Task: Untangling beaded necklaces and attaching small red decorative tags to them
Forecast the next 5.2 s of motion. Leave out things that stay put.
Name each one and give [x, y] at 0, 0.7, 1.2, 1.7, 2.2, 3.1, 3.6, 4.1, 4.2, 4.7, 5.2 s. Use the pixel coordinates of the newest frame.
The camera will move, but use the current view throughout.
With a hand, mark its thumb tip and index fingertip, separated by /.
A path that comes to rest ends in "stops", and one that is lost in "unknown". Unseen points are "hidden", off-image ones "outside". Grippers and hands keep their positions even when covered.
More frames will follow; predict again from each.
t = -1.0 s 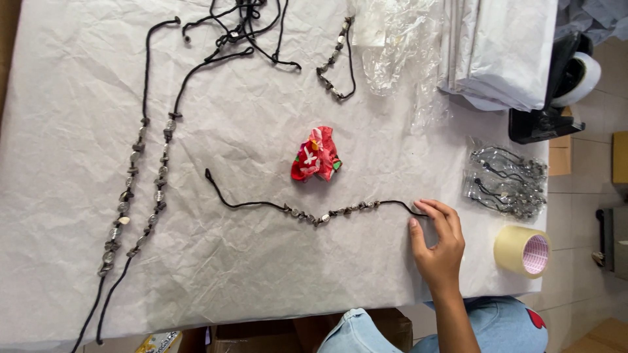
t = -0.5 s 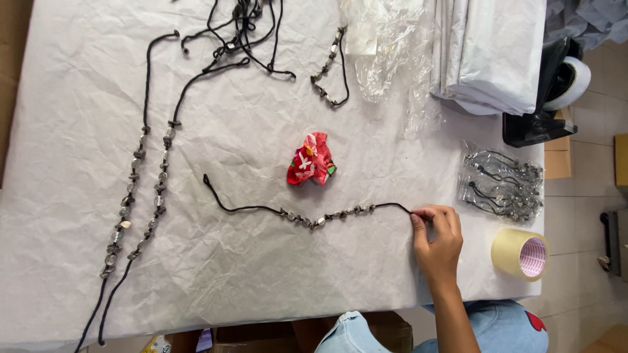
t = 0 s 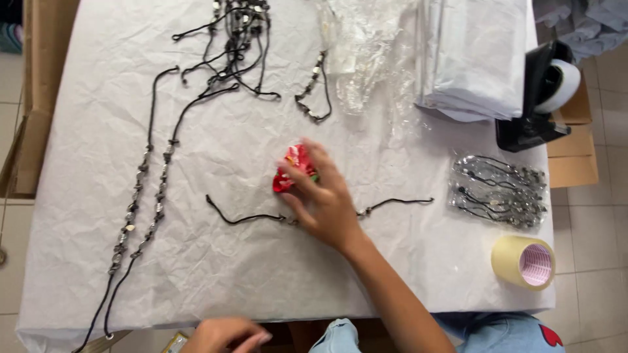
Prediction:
red patterned cloth: [295, 167] [346, 211] [345, 209] [361, 193] [372, 195] [369, 196] [370, 198] [404, 203] [410, 202] [410, 194] [344, 189]
black cord necklace with silver beads: [293, 222] [338, 216] [335, 208] [343, 199] [352, 202] [353, 197] [353, 197] [344, 193] [344, 194] [343, 193] [340, 190]
left hand: [263, 334]/[265, 335] [335, 218]/[335, 214] [330, 207]/[328, 209] [353, 205]/[339, 198] [341, 203]/[344, 198] [346, 205]/[351, 190] [355, 200]/[349, 199] [344, 191]/[340, 195] [343, 189]/[340, 195] [346, 193]/[341, 193] [346, 190]/[342, 190]
right hand: [281, 191]/[279, 162] [346, 223]/[343, 212] [349, 208]/[348, 207] [360, 196]/[357, 189] [374, 189]/[371, 184] [369, 197]/[371, 194] [371, 195]/[369, 191] [396, 197]/[395, 196] [397, 195]/[397, 198] [414, 181]/[408, 194] [349, 195]/[347, 179]

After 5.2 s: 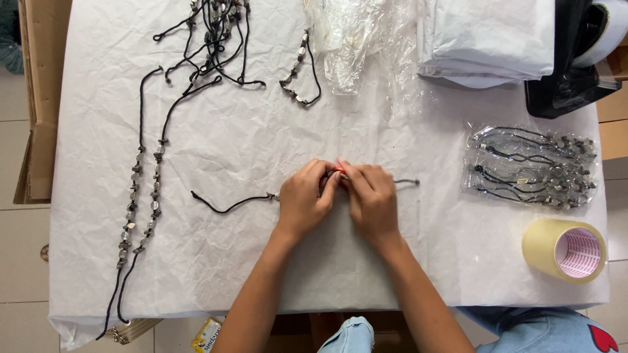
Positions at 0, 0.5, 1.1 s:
red patterned cloth: [341, 174] [354, 183] [416, 187]
right hand: [343, 179]/[340, 162] [350, 177]/[352, 177] [405, 175]/[408, 182]

